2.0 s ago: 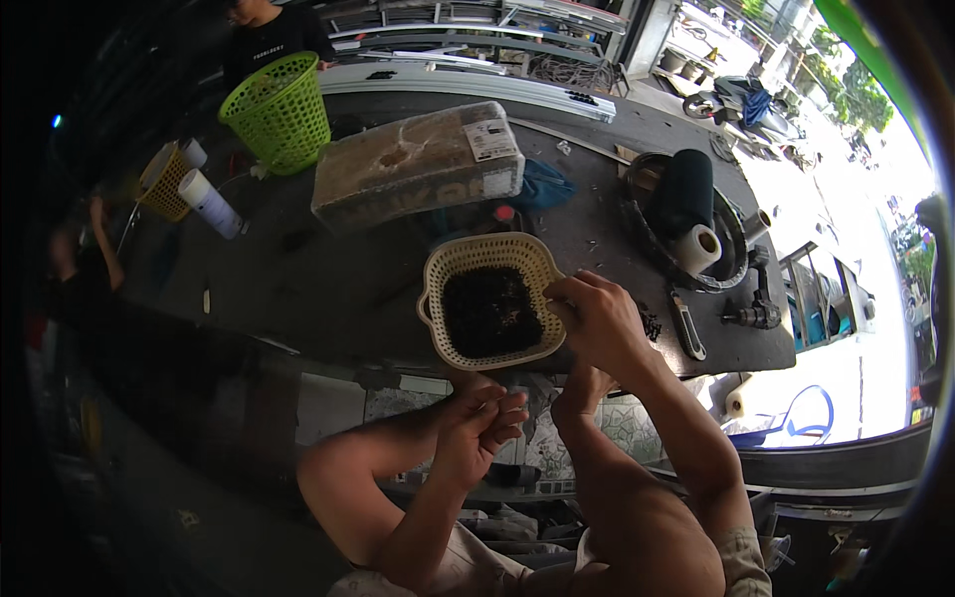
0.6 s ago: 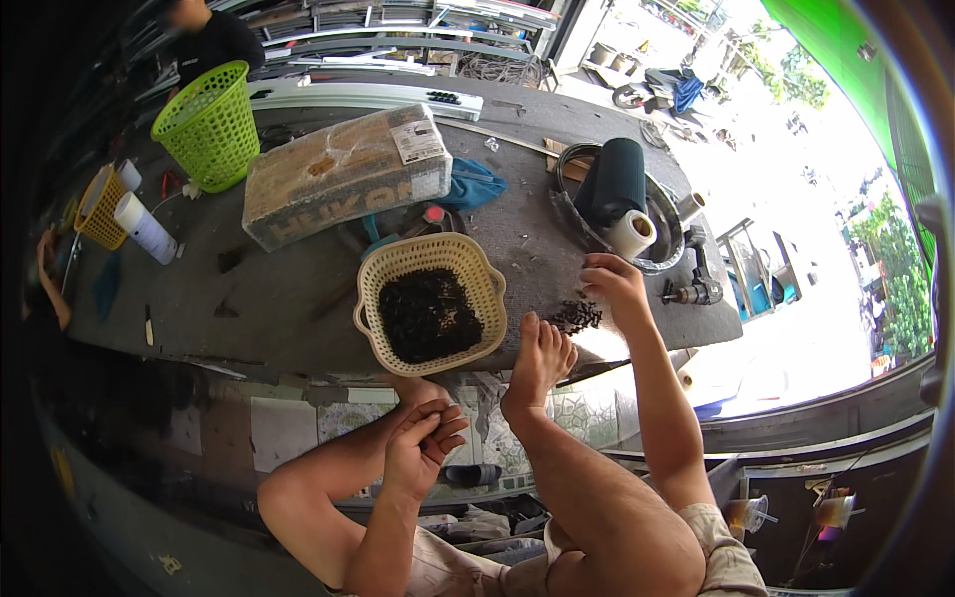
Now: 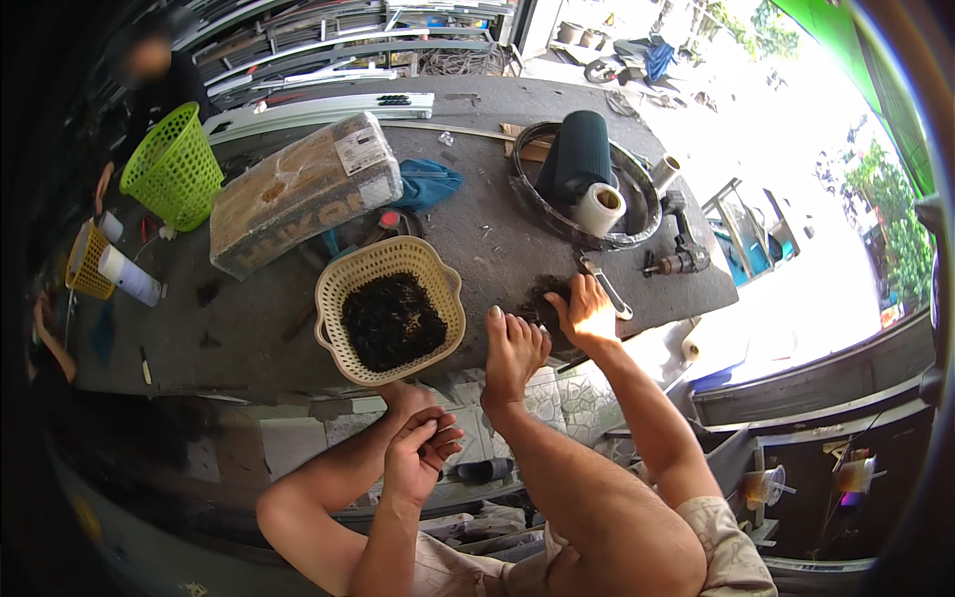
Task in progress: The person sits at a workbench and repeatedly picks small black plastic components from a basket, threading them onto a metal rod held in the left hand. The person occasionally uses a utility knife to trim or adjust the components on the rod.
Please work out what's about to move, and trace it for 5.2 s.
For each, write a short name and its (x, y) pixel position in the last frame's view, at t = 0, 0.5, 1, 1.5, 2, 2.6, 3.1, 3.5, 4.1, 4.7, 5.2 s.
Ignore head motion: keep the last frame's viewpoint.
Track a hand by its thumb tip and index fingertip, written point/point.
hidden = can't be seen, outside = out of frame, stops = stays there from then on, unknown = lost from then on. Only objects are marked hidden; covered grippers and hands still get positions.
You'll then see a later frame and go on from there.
handful of small black plastic parts: hidden hidden hidden hidden hidden (448, 440) (444, 434) (442, 447) (421, 438) (430, 437) (438, 407)
left hand: (428, 425)/(438, 413) (442, 427)/(453, 415) (431, 418)/(449, 409) (429, 419)/(445, 407) (415, 408)/(435, 403) (403, 405)/(437, 401) (406, 408)/(433, 406) (410, 416)/(430, 413) (393, 412)/(416, 410) (389, 409)/(412, 403) (412, 419)/(426, 408)
right hand: (550, 295)/(574, 289) (555, 281)/(571, 288) (578, 256)/(588, 272) (411, 445)/(426, 431) (418, 447)/(416, 437) (441, 430)/(422, 419) (428, 427)/(422, 410) (428, 419)/(426, 398) (439, 407)/(428, 383) (432, 433)/(416, 423) (430, 401)/(429, 389)

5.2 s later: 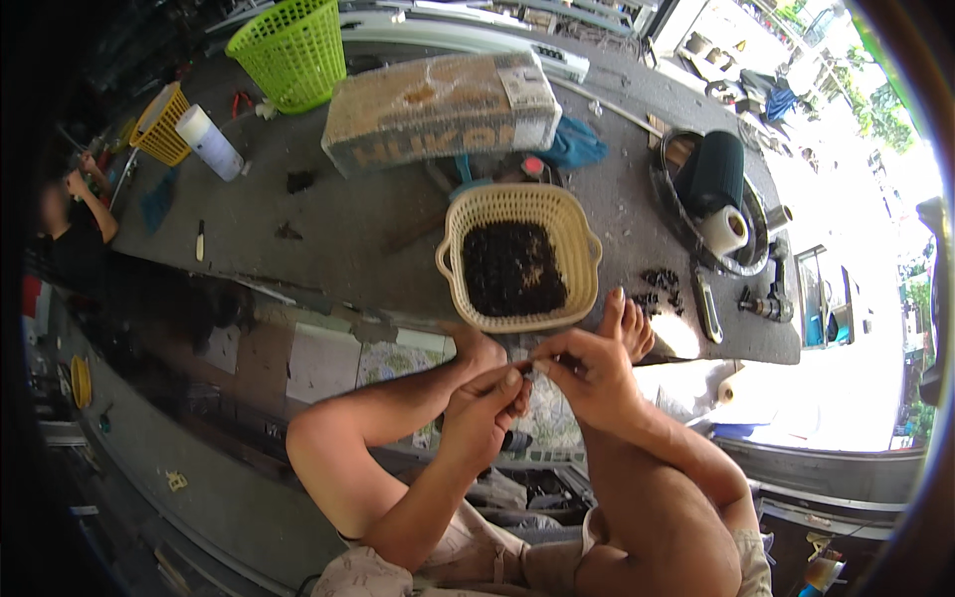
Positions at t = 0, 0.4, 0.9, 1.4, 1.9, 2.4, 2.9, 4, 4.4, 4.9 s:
handful of small black plastic parts: (522, 369) (526, 374) (529, 378) (519, 383) (509, 389) (499, 394) (497, 372) (512, 372) (514, 372) (519, 376)
left hand: (510, 376)/(525, 369) (519, 379)/(528, 372) (524, 387)/(530, 381) (530, 390)/(531, 377) (504, 377)/(513, 382) (491, 371)/(502, 372) (483, 365)/(502, 359) (495, 382)/(504, 366) (506, 382)/(507, 371) (520, 380)/(515, 376)
right hand: (542, 364)/(544, 352) (541, 367)/(540, 355) (541, 375)/(538, 365) (543, 378)/(539, 369) (583, 430)/(579, 401) (606, 300)/(613, 291) (539, 290)/(537, 279) (520, 360)/(514, 350) (524, 370)/(519, 357) (529, 365)/(528, 358)

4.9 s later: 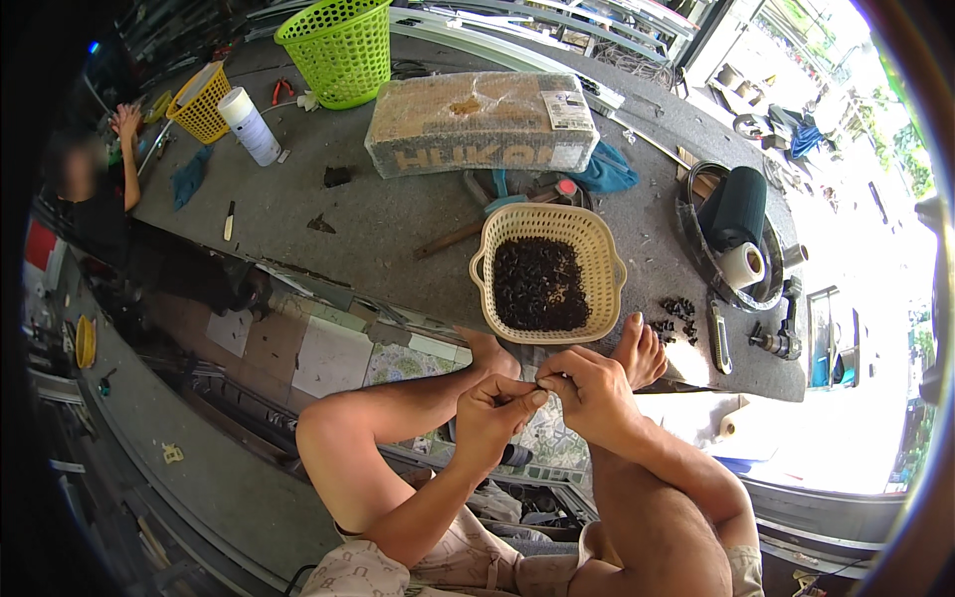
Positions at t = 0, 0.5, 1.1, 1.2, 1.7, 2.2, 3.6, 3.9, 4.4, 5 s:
handful of small black plastic parts: (537, 388) (508, 406) (511, 416) (509, 423) (514, 395) (533, 372) (532, 387) hidden hidden hidden
left hand: (538, 392)/(533, 388) (493, 362)/(533, 368) (488, 363)/(538, 363) (492, 365)/(540, 367) (496, 363)/(533, 354) (515, 378)/(534, 357) (525, 390)/(521, 381) (532, 394)/(529, 378) (500, 369)/(518, 362) (492, 370)/(510, 361)
right hand: (548, 378)/(548, 371) (558, 315)/(556, 301) (535, 405)/(523, 393) (534, 407)/(526, 396) (537, 400)/(526, 380) (549, 373)/(547, 361) (541, 387)/(538, 373) (547, 386)/(540, 376) (546, 383)/(541, 372) (529, 398)/(531, 387)

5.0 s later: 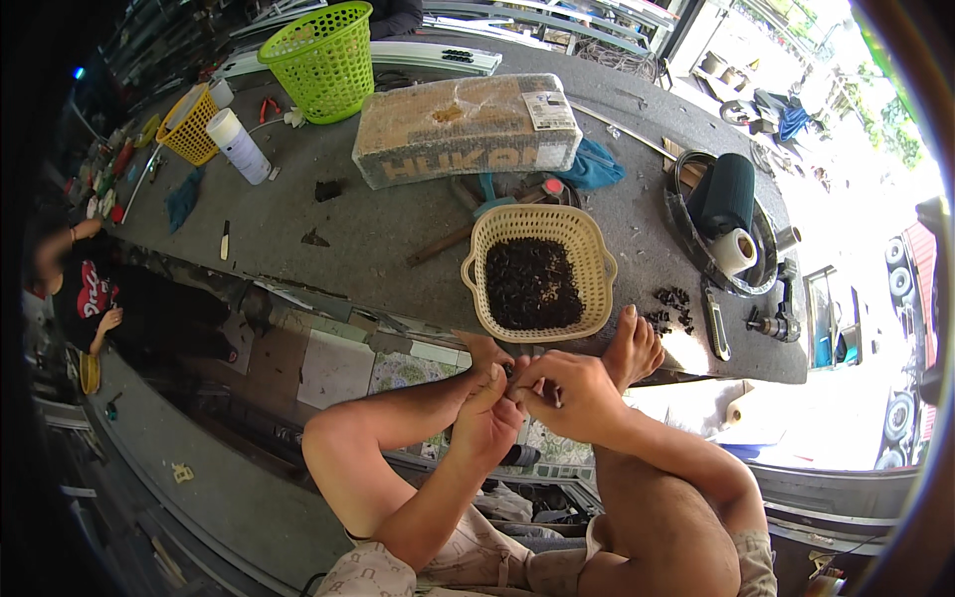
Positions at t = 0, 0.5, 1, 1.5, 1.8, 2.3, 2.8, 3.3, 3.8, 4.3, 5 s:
handful of small black plastic parts: hidden (527, 375) (529, 380) (594, 346) (628, 326) (674, 297) hidden hidden hidden hidden hidden
handful of small black plastic parts: (671, 297) (671, 297) (671, 297) (671, 297) (671, 297) hidden hidden hidden hidden hidden (510, 415)
left hand: (490, 371)/(507, 361) (512, 383)/(518, 372) (520, 389)/(518, 378) (531, 394)/(521, 383) (525, 330)/(509, 321) (535, 291)/(544, 277) (585, 365)/(585, 354) (560, 418)/(562, 412) (566, 400)/(577, 402) (531, 380)/(555, 387) (518, 390)/(542, 382)
right hand: (528, 395)/(529, 384) (539, 369)/(535, 357) (539, 376)/(532, 365) (540, 379)/(535, 366) (599, 330)/(598, 316) (691, 311)/(693, 301) (649, 293)/(670, 278) (650, 274)/(659, 279) (710, 243)/(696, 272) (518, 439)/(532, 426) (544, 318)/(545, 309)

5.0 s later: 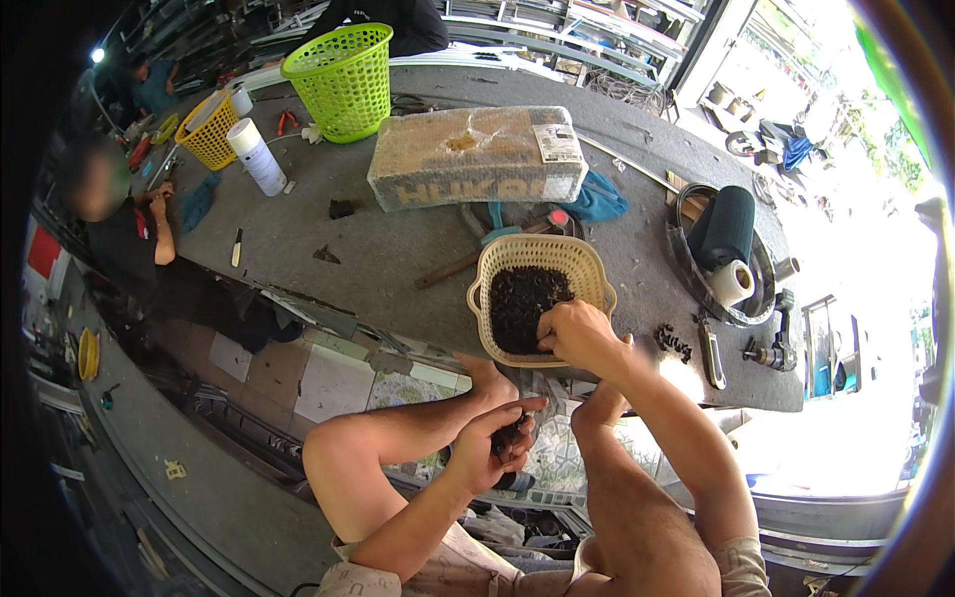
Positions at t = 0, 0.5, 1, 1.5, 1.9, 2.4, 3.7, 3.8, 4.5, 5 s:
handful of small black plastic parts: (507, 437) (502, 445) (513, 433) (511, 433) (494, 393) (503, 439) (522, 418) (519, 420) (535, 408) (534, 410)
left hand: (516, 412)/(540, 405) (509, 415)/(523, 401) (506, 416)/(519, 402) (500, 417)/(516, 411) (503, 358)/(527, 342) (516, 399)/(540, 389) (545, 418)/(539, 407) (549, 420)/(540, 404) (531, 413)/(538, 397) (531, 413)/(540, 398)
right hand: (544, 344)/(546, 335) (568, 321)/(566, 314) (540, 399)/(540, 387) (544, 407)/(543, 397) (592, 366)/(592, 360) (579, 382)/(580, 371) (555, 405)/(552, 395) stops

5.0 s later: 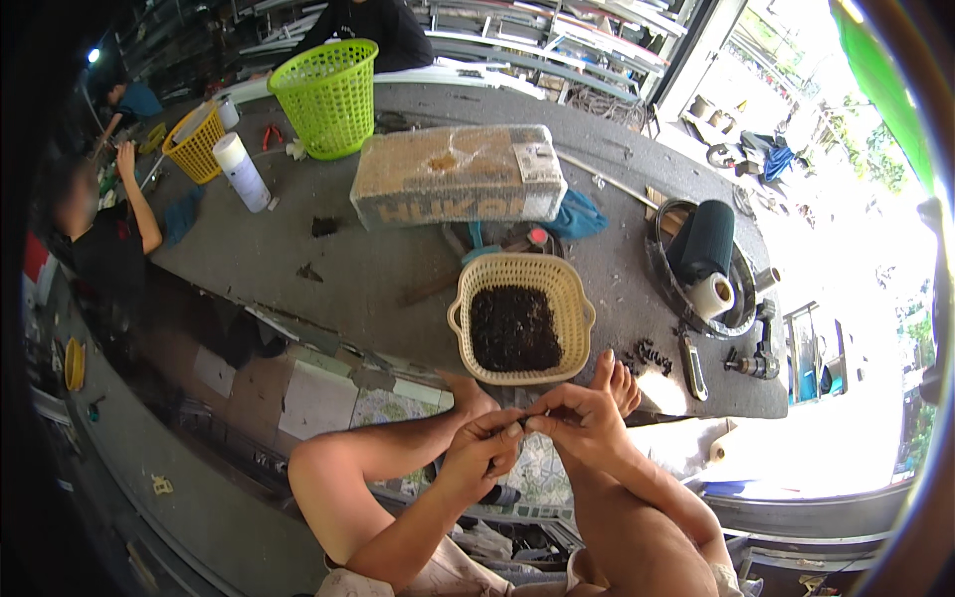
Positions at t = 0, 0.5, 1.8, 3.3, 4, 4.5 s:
handful of small black plastic parts: (516, 425) (522, 423) hidden (479, 451) (498, 429) (491, 428)
left hand: (512, 430)/(522, 414) (513, 427)/(521, 415) (515, 427)/(513, 425) (490, 421)/(500, 409) (497, 425)/(501, 414) (509, 427)/(504, 421)
right hand: (534, 424)/(536, 411) (539, 419)/(537, 410) (539, 348)/(535, 339) (526, 396)/(520, 385) (519, 408)/(514, 397) (523, 422)/(519, 408)

